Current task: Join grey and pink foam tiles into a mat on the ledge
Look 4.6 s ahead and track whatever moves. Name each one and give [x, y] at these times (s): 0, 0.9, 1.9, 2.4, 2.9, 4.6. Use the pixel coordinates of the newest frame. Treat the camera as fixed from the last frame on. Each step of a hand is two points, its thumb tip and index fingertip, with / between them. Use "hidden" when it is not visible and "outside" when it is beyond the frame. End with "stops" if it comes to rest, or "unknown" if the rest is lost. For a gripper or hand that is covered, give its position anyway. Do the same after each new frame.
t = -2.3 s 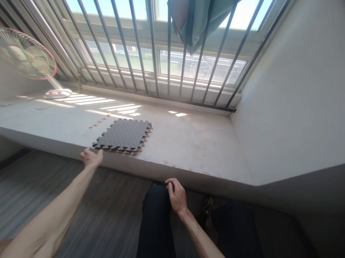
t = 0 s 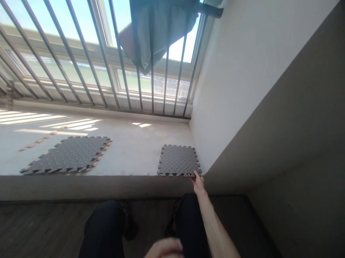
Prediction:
grey foam tile: [71, 154] [71, 154] [71, 154] [78, 154] [84, 154] [144, 157]
left hand: [174, 226]/[177, 206] [168, 172]/[165, 165] [63, 178]/[62, 178] unknown
right hand: [194, 171]/[195, 171] [194, 176]/[198, 169] [178, 194]/[175, 193] [178, 193]/[174, 193] [169, 186]/[165, 184] [165, 166]/[168, 162]

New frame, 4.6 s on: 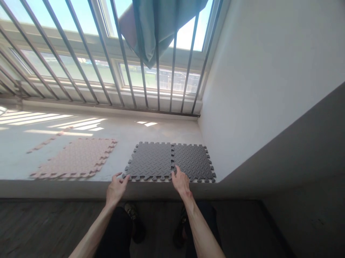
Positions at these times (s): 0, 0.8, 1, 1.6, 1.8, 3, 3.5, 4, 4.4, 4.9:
pink foam tile: [78, 157] [78, 157] [78, 157] [78, 157] [78, 157] [78, 157] [78, 157] [74, 154] [138, 165] [172, 145]
left hand: [129, 175]/[122, 174] [139, 175]/[134, 166] [154, 179]/[156, 167] [163, 185]/[164, 170] [163, 184]/[164, 170] [158, 187]/[159, 170] [76, 177]/[71, 177] [90, 164]/[87, 166] [145, 184]/[141, 181] [155, 160]/[150, 156]
right hand: [174, 172]/[176, 167] [175, 175]/[173, 165] [173, 175]/[169, 167] [166, 166]/[167, 159] [167, 158]/[167, 151] [165, 174]/[167, 164] unknown

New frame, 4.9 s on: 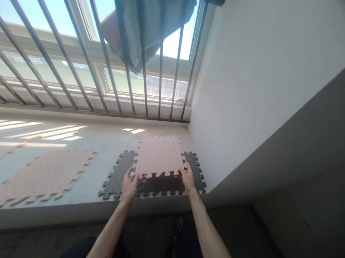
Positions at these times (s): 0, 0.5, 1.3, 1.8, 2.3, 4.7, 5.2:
pink foam tile: [159, 156] [177, 144] stops
left hand: [139, 173]/[134, 168] [163, 153]/[159, 149] [166, 151]/[166, 150] [175, 160]/[175, 151] [176, 160]/[172, 151] unknown
right hand: [180, 167]/[183, 160] [193, 151]/[195, 148] [188, 155]/[189, 149] [182, 157]/[182, 150] [185, 156]/[186, 150] unknown

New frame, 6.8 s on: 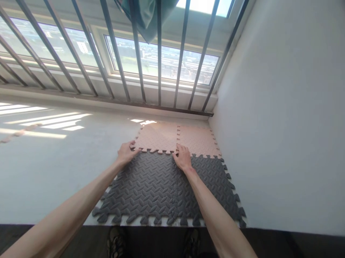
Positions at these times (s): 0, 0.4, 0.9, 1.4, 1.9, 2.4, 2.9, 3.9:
right hand: [174, 152]/[176, 145] [175, 153]/[175, 146] [172, 157]/[175, 147] [166, 160]/[170, 150] [157, 161]/[160, 150] [163, 153]/[169, 144] [174, 136]/[176, 129] [170, 163]/[172, 152]

